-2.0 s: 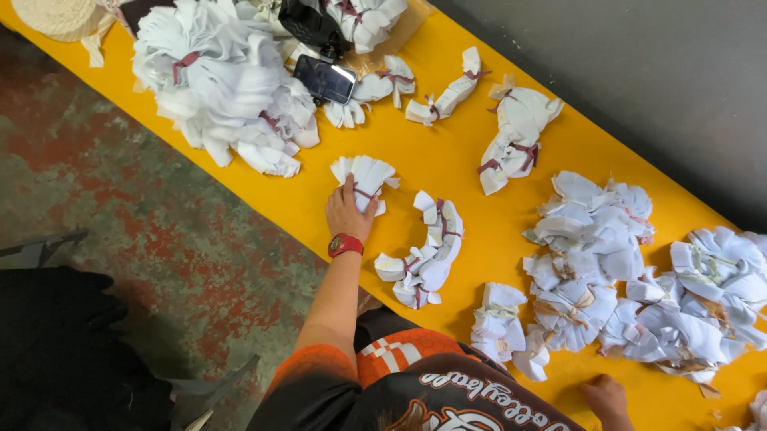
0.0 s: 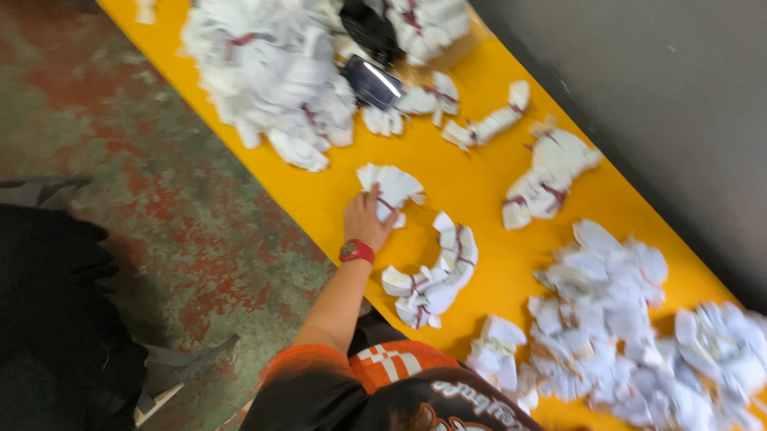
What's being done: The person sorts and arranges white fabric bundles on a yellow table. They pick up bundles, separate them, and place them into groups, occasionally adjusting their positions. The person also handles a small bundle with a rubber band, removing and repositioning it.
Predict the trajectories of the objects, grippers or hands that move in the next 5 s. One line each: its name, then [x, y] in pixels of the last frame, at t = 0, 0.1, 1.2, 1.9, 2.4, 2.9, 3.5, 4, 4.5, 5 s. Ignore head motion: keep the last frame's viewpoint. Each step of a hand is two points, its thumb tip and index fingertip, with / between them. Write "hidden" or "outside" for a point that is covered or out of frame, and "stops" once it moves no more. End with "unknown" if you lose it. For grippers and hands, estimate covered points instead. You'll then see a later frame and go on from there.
left hand: [397, 210]/[377, 184] [398, 208]/[378, 183] [402, 207]/[381, 181] [267, 392]/[249, 384] [280, 263]/[277, 251] [211, 43]/[237, 38] [253, 85]/[270, 80] [389, 228]/[404, 233] [488, 384]/[500, 381] [509, 361]/[517, 352]

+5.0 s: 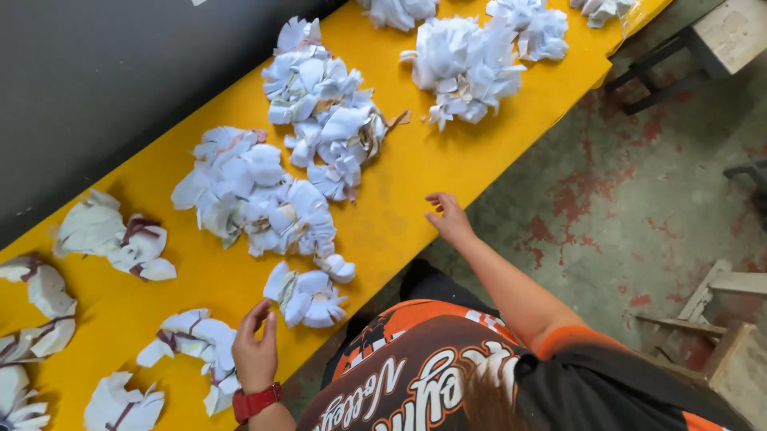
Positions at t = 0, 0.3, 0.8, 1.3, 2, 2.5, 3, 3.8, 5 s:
white fabric bundle with pink tie: [300, 37] [300, 37] [300, 37] [300, 37] [324, 64] [365, 77] [346, 84] [345, 77] [350, 75]
heap of white fabric bundles with tan ties: [326, 122] [326, 122] [326, 122] [329, 108] [346, 139] [380, 159] stops
left hand: [269, 316]/[268, 303] [308, 272]/[302, 262] [391, 138]/[374, 125] [343, 48]/[307, 44] [358, 106]/[338, 99] [363, 89]/[353, 83] [363, 98]/[352, 82] [359, 97]/[357, 92] [354, 90]/[352, 83]
right hand: [427, 212]/[427, 200] [462, 127]/[467, 109] [434, 70]/[436, 38] [365, 62]/[357, 44] [353, 113]/[336, 104] [381, 103]/[387, 92] [360, 83]/[363, 81] [352, 79]/[353, 73] [361, 79]/[364, 79]

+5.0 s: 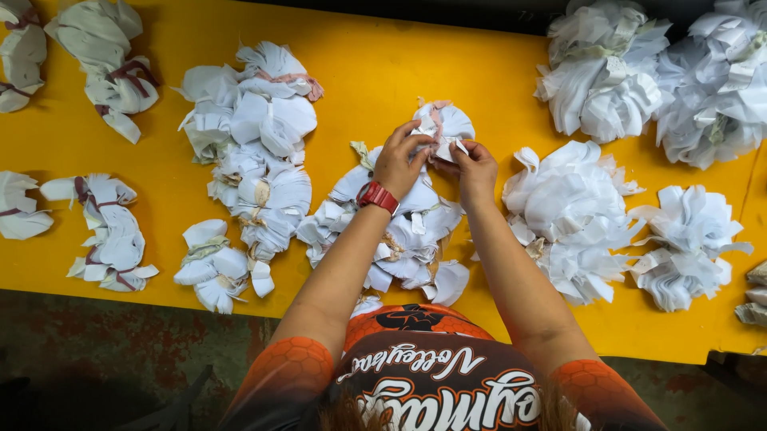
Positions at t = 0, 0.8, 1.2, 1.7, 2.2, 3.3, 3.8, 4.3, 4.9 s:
white fabric bundle with pink tie: [442, 128] [440, 128] [444, 125] [459, 219] [435, 284] [429, 315] [427, 316] [411, 314] [415, 325]
left hand: [427, 149]/[432, 142] [420, 143]/[420, 137] [430, 154]/[427, 144] [459, 227]/[448, 173] [447, 299]/[412, 221] [429, 331]/[409, 243] [416, 336]/[414, 244] [384, 327]/[420, 254] [400, 368]/[433, 259]
right hand: [449, 143]/[454, 144] [446, 143]/[448, 148] [461, 134]/[463, 135] [479, 191]/[471, 181] [455, 294]/[463, 254] [435, 314]/[443, 295] [431, 303]/[441, 300] [411, 323]/[433, 309] [399, 336]/[441, 306]

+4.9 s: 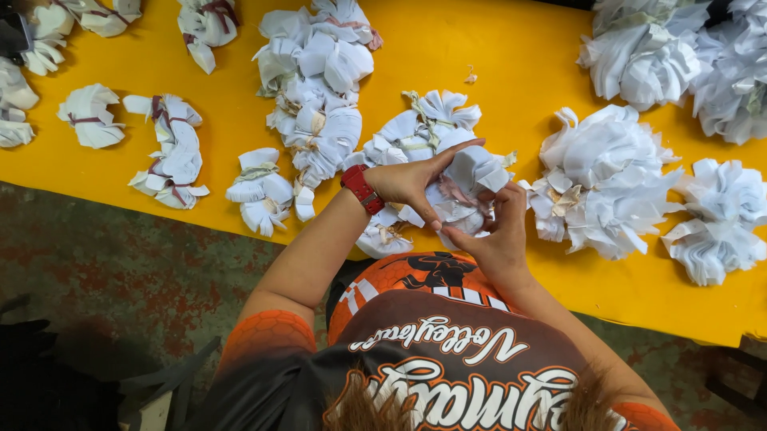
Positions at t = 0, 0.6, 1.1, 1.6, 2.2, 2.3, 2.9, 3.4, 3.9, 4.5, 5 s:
white fabric bundle with pink tie: [469, 189] [470, 175] [473, 179] [464, 182] [462, 176] [462, 176] [475, 179] [541, 118] [531, 83] stops
white fabric bundle with pale green tie: [445, 114] [445, 114] [445, 114] [445, 114] [445, 114] [445, 114] [445, 114] [445, 114] [452, 110] [452, 119] [435, 136]
left hand: [445, 244]/[485, 148] [465, 197]/[465, 183] [474, 175]/[467, 172] [462, 174]/[458, 169] [455, 179]/[452, 173] [454, 180]/[451, 175] [466, 224]/[447, 133] [437, 157]/[433, 139] [450, 135]/[439, 112] [445, 132]/[428, 106] [422, 154]/[418, 129]
right hand: [443, 228]/[486, 200] [449, 215]/[481, 187] [456, 212]/[481, 194] [457, 215]/[476, 196] [445, 223]/[468, 196] [446, 223]/[468, 196] [483, 195]/[502, 183] [543, 123]/[569, 118] [517, 122]/[541, 101] [467, 160]/[484, 135] [459, 171]/[460, 146]

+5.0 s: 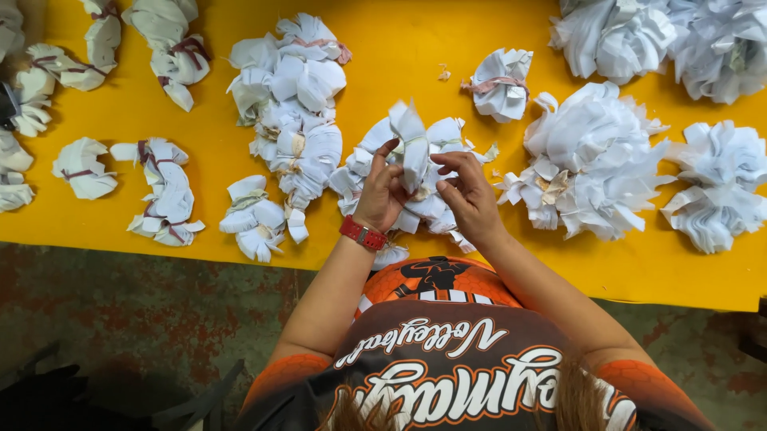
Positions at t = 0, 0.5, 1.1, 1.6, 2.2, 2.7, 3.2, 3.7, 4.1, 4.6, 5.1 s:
white fabric bundle with pale green tie: [411, 148] [448, 180] [444, 198] [443, 198] [444, 195] [446, 198] [445, 202] [446, 200] [456, 198] [419, 19] [411, 28]
left hand: [402, 167]/[396, 142] [445, 198]/[443, 181] [441, 215]/[442, 177] [436, 181]/[438, 165] [441, 194]/[441, 176] [442, 188]/[442, 172] [439, 195]/[443, 179] [438, 196]/[442, 187] [436, 188]/[459, 176] [423, 68]/[424, 18] [442, 133]/[447, 119]
right hand: [439, 180]/[436, 155] [458, 181]/[447, 182] [440, 215]/[432, 197] [448, 214]/[432, 181] [437, 215]/[434, 187] [439, 216]/[430, 191] [443, 225]/[431, 204] [450, 234]/[436, 218] [459, 207]/[452, 184] [498, 199]/[497, 181] [445, 149]/[461, 121]

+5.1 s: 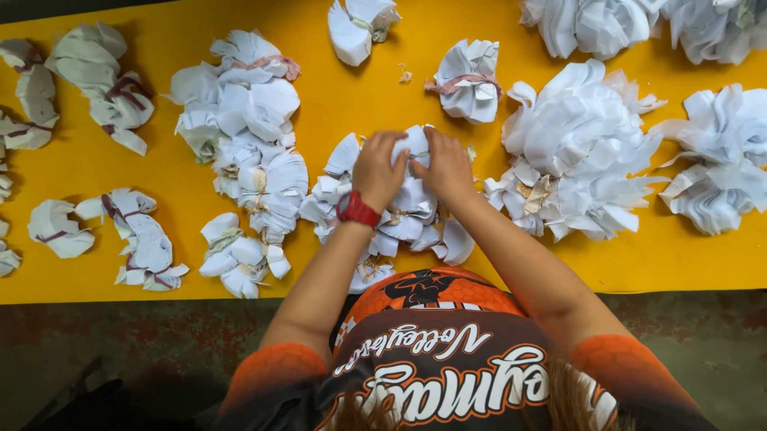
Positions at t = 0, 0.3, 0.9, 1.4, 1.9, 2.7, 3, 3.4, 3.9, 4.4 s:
small white fabric bundle with pale tie: [416, 146] [433, 148] [439, 208] [430, 227] [387, 37] [367, 55] stops
narrow white fabric bundle with green band: [345, 158] [345, 158] [345, 158] [345, 158] [345, 158] [356, 166] [369, 142] [375, 177] [374, 197] [376, 209]
left hand: [406, 151]/[408, 136] [401, 190]/[403, 178] [418, 217]/[434, 199] [411, 237]/[431, 218] [355, 197]/[336, 176] [357, 196]/[335, 175] [346, 196]/[344, 192] [368, 191]/[356, 175] [367, 207]/[362, 186] [375, 214]/[363, 185]
right hand: [414, 164]/[426, 130] [445, 156]/[450, 129] [480, 193]/[452, 184] [446, 228]/[445, 205] [389, 57]/[404, 37] [372, 185]/[365, 154] [383, 159]/[385, 141] [397, 204]/[388, 169] [398, 226]/[394, 228] [401, 225]/[388, 220]

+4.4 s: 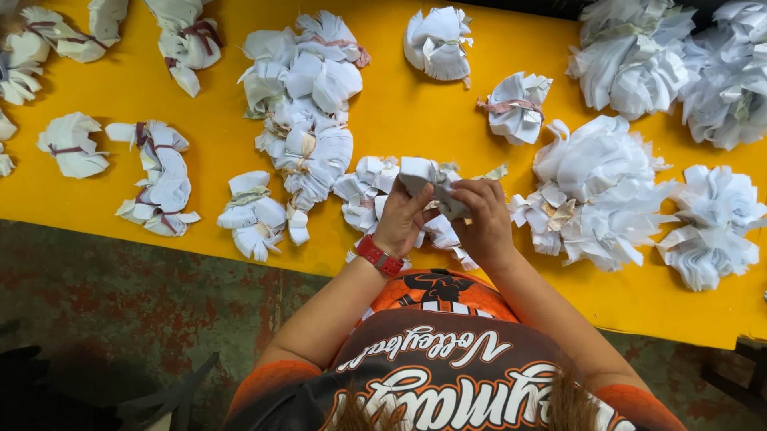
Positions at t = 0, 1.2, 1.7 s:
narrow white fabric bundle with green band: [431, 184] [442, 195] [440, 195]
left hand: [432, 186]/[421, 162] [428, 188]/[428, 156] [413, 182]/[425, 156]
right hand: [449, 205]/[450, 189] [451, 201]/[465, 205] [449, 205]/[445, 195]

